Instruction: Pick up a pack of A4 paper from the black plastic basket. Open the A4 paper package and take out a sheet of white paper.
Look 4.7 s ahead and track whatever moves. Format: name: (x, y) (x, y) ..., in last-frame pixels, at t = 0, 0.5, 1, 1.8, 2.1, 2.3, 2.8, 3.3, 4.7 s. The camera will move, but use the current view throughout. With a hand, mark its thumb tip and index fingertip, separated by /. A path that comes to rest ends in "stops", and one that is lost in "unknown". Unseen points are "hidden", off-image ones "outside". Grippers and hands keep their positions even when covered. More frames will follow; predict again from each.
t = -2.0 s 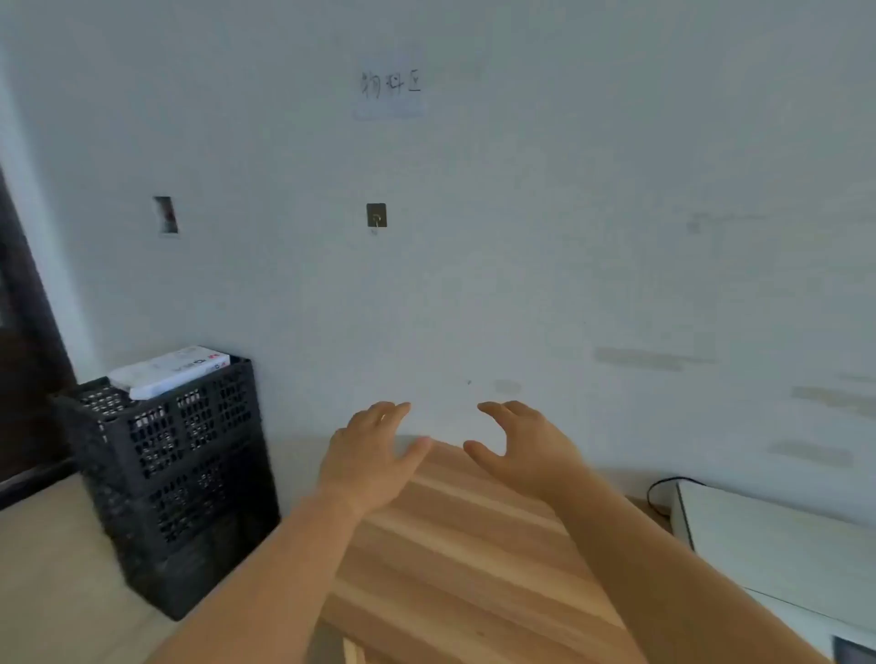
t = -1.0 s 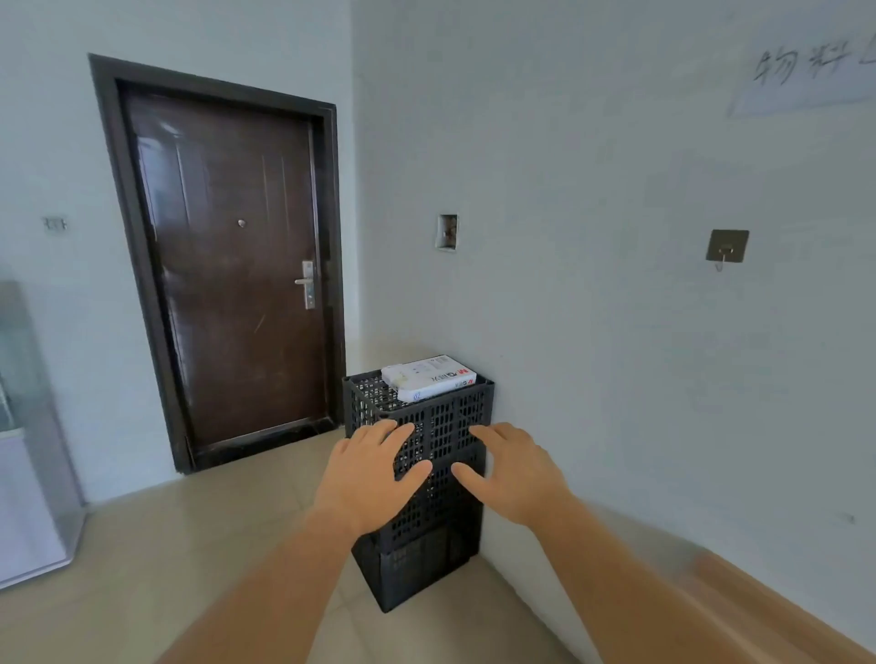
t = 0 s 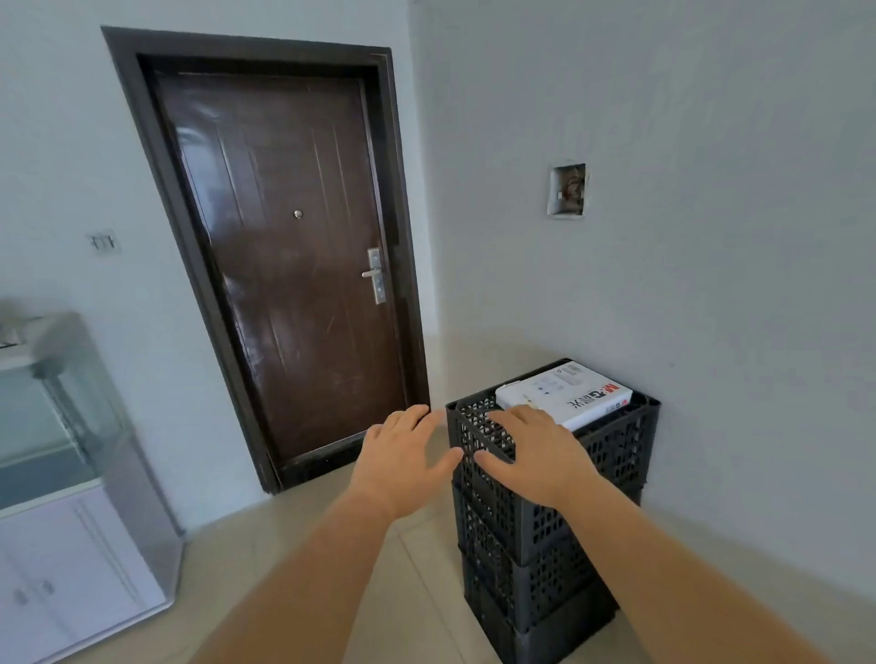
left hand: (457, 442)/(443, 405) (424, 384)/(422, 366) (466, 374)/(474, 368) (515, 378)/(528, 373) (517, 379)/(529, 375) (517, 381)/(528, 378) (519, 388)/(529, 385) (517, 387)/(527, 383) (511, 418)/(530, 397)
right hand: (478, 448)/(489, 408) (439, 392)/(460, 374) (481, 380)/(503, 369) (518, 387)/(542, 386) (517, 390)/(540, 393) (521, 394)/(541, 399) (541, 410)/(545, 416) (531, 403)/(535, 409) (526, 421)/(547, 413)

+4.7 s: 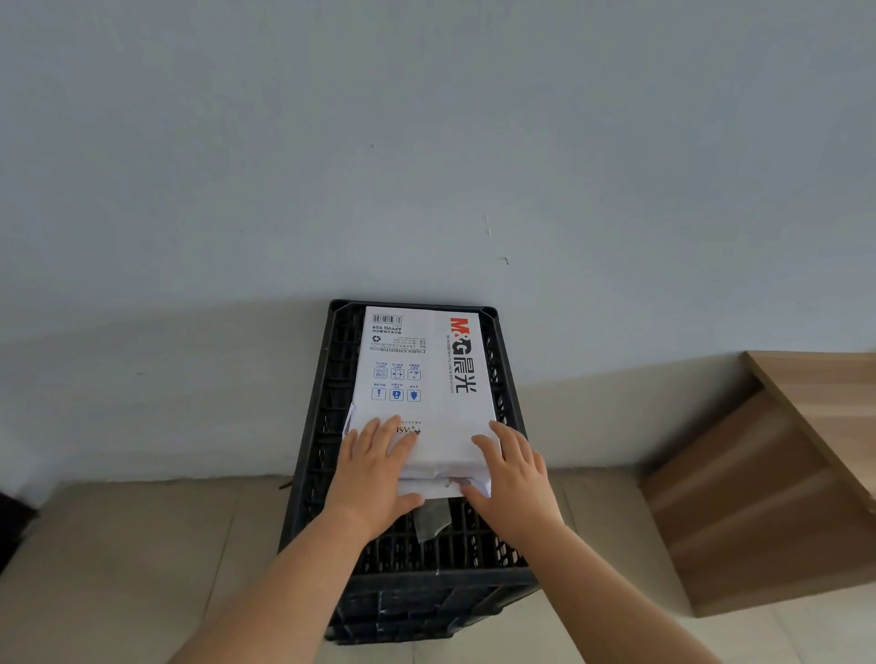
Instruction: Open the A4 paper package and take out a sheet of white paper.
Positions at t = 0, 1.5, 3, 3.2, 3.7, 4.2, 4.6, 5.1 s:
white A4 paper pack: (420, 396) (427, 397) (427, 391) (423, 391) (421, 390) (427, 396) (440, 420) (441, 456)
white sheet of paper: hidden hidden (425, 471) (424, 469) (425, 467) (425, 475) (432, 491) (440, 512)
left hand: (423, 489)/(414, 425) (428, 499)/(429, 459) (413, 461)/(414, 435) (401, 456)/(404, 443) (397, 456)/(397, 455) (371, 501)/(390, 484) (378, 526)/(393, 519) (388, 543)/(393, 550)
right hand: (462, 478)/(473, 436) (499, 488)/(513, 441) (463, 443)/(473, 408) (462, 444)/(474, 408) (462, 442)/(474, 405) (455, 461)/(466, 419) (467, 463)/(477, 436) (498, 514)/(503, 489)

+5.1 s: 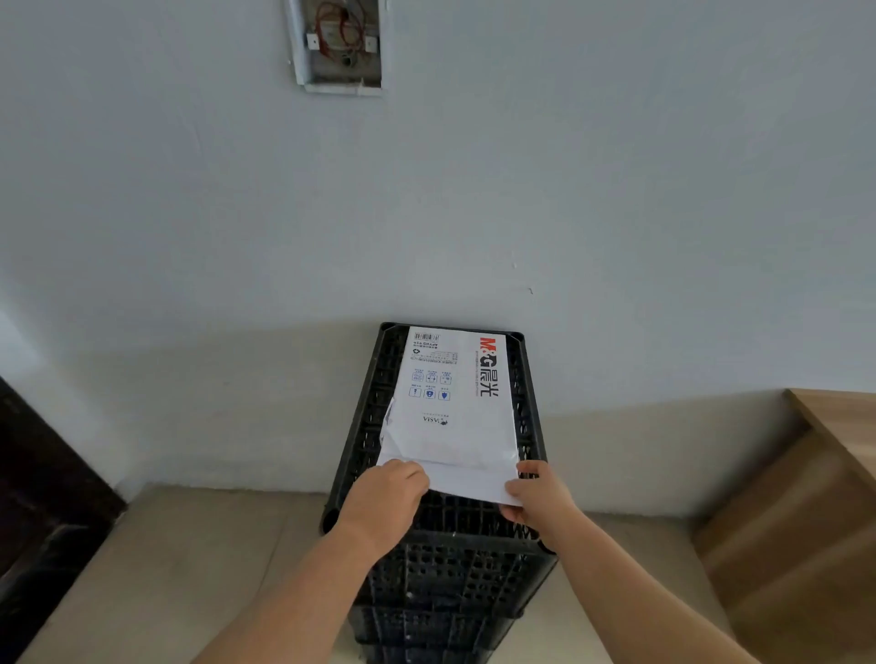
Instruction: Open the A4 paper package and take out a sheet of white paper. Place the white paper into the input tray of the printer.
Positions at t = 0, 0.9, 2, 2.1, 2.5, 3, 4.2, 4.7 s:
white sheet of paper: (458, 481) (447, 508) (429, 612) (448, 606) (597, 610) outside outside outside
left hand: (414, 499)/(417, 503) (383, 527)/(397, 502) outside/(351, 630) outside/(361, 637) outside/(494, 644) (864, 623)/outside outside outside
right hand: (508, 489)/(515, 471) (510, 538)/(507, 522) outside/(528, 603) outside/(550, 605) outside/(701, 640) outside unknown

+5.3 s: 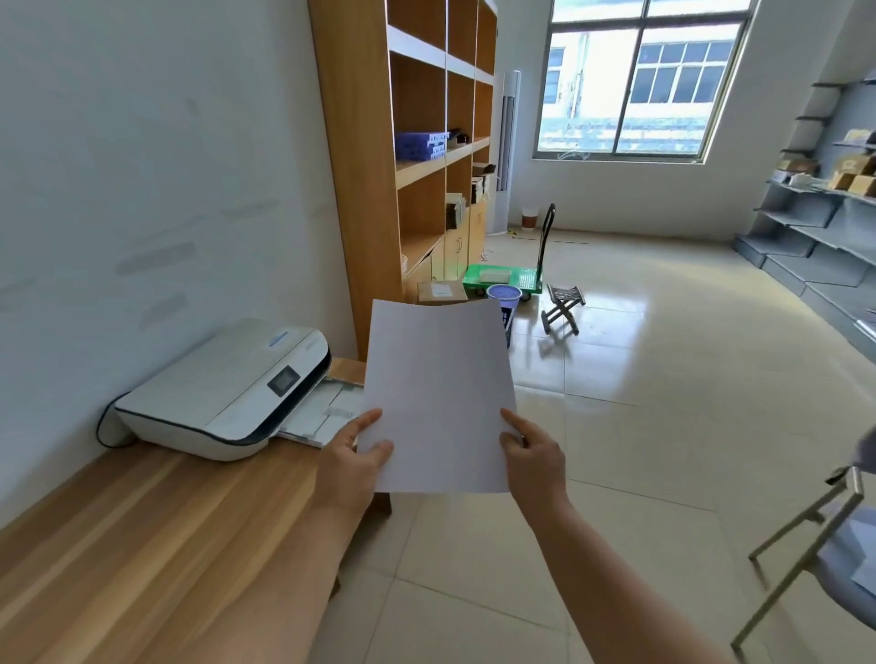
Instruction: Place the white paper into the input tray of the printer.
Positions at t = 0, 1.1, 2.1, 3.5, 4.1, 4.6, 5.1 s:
white sheet of paper: (438, 397) (363, 294) (324, 343) (364, 407) (354, 407) (342, 408) (334, 408)
left hand: (389, 439)/(382, 409) (353, 317)/(339, 304) (329, 365)/(308, 359) (373, 424)/(360, 431) (353, 436)/(345, 435) (333, 432)/(325, 433) (317, 429)/(310, 431)
right hand: (508, 438)/(502, 410) (404, 292)/(395, 287) (356, 327)/(345, 326) (396, 391)/(387, 393) (388, 388)/(378, 390) (371, 388)/(362, 390) (357, 386)/(349, 388)

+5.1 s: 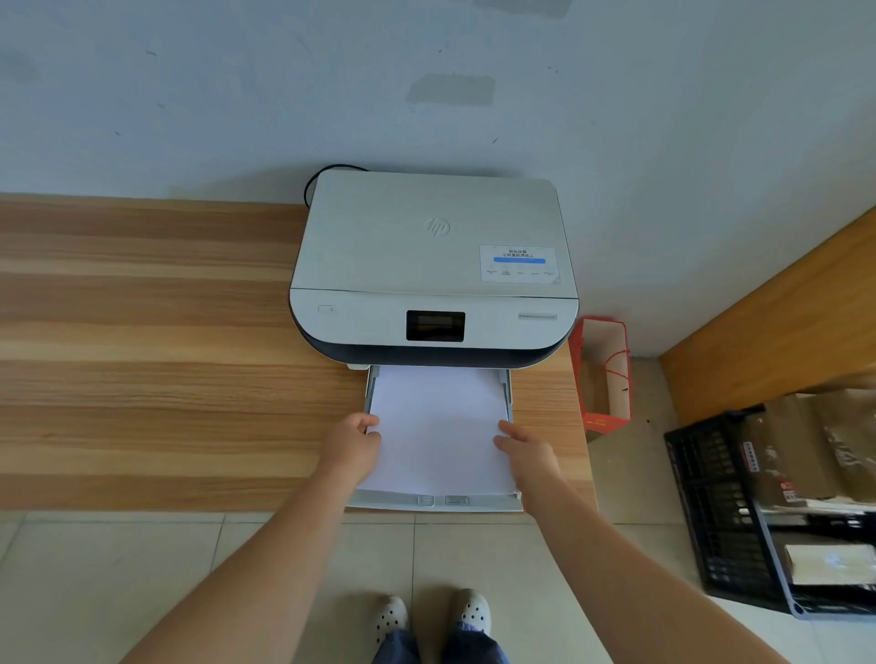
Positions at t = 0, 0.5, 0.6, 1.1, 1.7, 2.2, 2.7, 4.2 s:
left hand: (369, 432)/(375, 417) (370, 416)/(373, 406) (368, 413)/(370, 408) (400, 464)/(414, 424) (399, 481)/(418, 431) (400, 484)/(422, 430) (401, 481)/(423, 432) (369, 406)/(363, 419)
right hand: (496, 442)/(496, 425) (497, 425)/(500, 411) (508, 421)/(510, 408) (458, 465)/(451, 420) (469, 489)/(452, 431) (465, 490)/(448, 423) (469, 490)/(450, 424) (517, 412)/(517, 422)

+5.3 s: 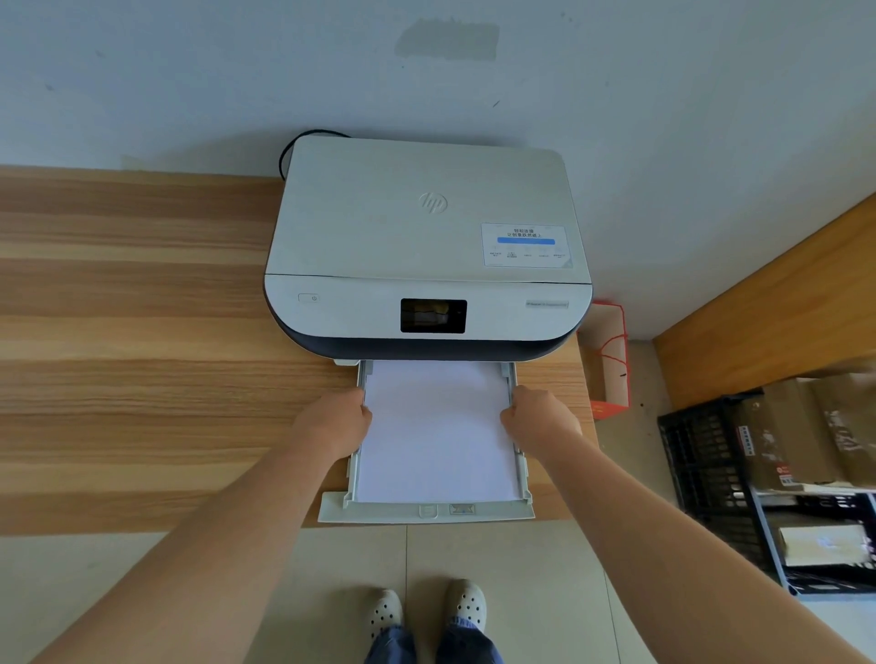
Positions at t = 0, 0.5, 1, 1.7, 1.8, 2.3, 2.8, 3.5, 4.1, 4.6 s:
printer input tray: (430, 511) (430, 511) (430, 511) (430, 511) (430, 511) (436, 513) (437, 496) (435, 447) (437, 381) (437, 368)
left hand: (360, 403)/(356, 420) (360, 404)/(358, 420) (363, 404)/(360, 419) (386, 432)/(370, 421) (403, 470)/(392, 442) (399, 546)/(397, 492) (399, 512)/(393, 461) (404, 450)/(397, 378) (402, 383)/(401, 308) (398, 375)/(397, 307)
right hand: (523, 413)/(515, 411) (522, 412)/(515, 412) (522, 412)/(516, 414) (495, 427)/(509, 424) (484, 453)/(500, 446) (472, 537)/(472, 477) (475, 498)/(472, 442) (471, 449)/(465, 374) (476, 384)/(471, 309) (474, 376)/(473, 304)

